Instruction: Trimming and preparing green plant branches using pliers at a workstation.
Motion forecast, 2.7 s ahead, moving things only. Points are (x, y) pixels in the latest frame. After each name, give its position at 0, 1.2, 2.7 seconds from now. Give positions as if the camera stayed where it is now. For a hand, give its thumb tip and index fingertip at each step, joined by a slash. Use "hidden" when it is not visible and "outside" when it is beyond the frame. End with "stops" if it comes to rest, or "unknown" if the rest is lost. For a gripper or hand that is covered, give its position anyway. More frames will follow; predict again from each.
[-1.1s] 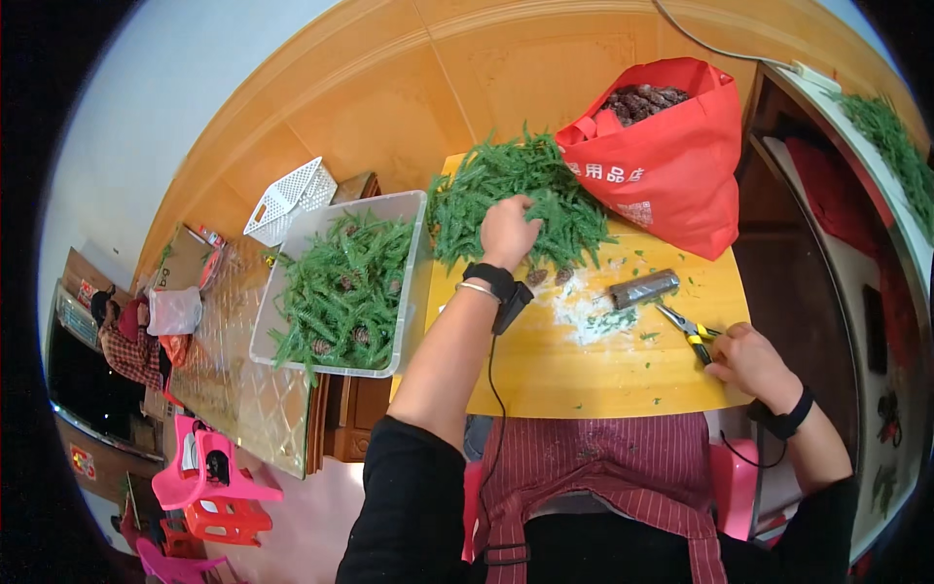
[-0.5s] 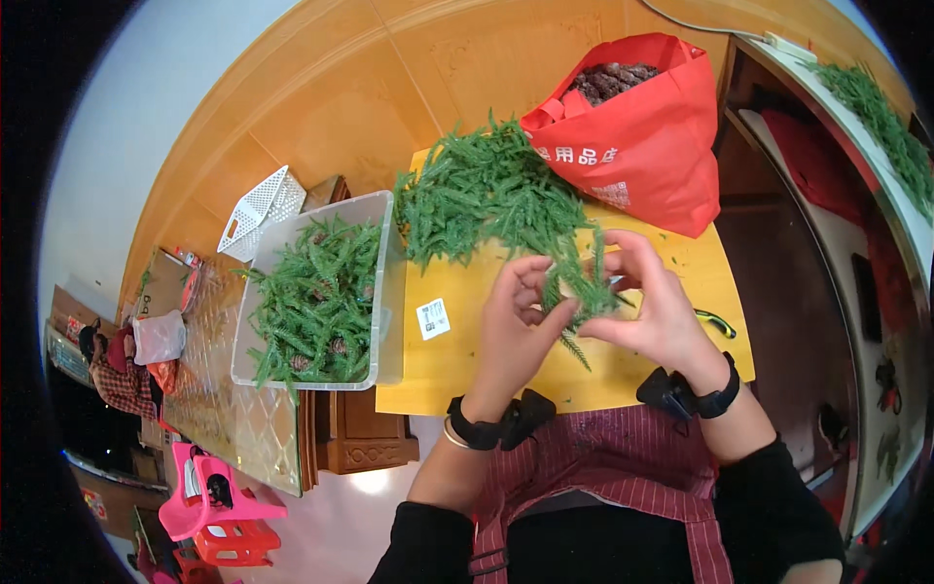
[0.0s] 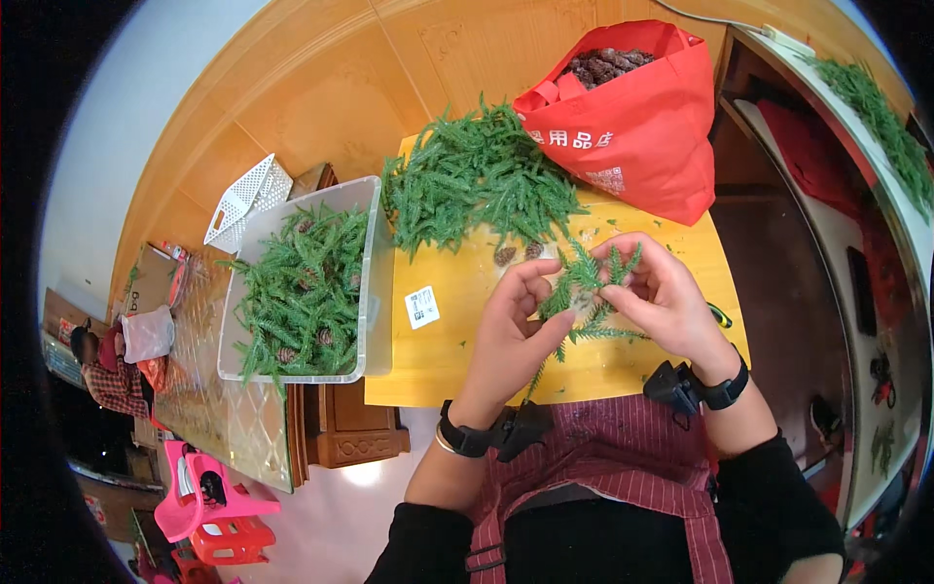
green pine sprig: (587, 292) (584, 299) (585, 315)
left hand: (566, 318)/(555, 263) (577, 316)/(560, 268) (574, 339)/(564, 326)
right hand: (608, 293)/(599, 256) (595, 316)/(586, 253) (615, 296)/(597, 269)

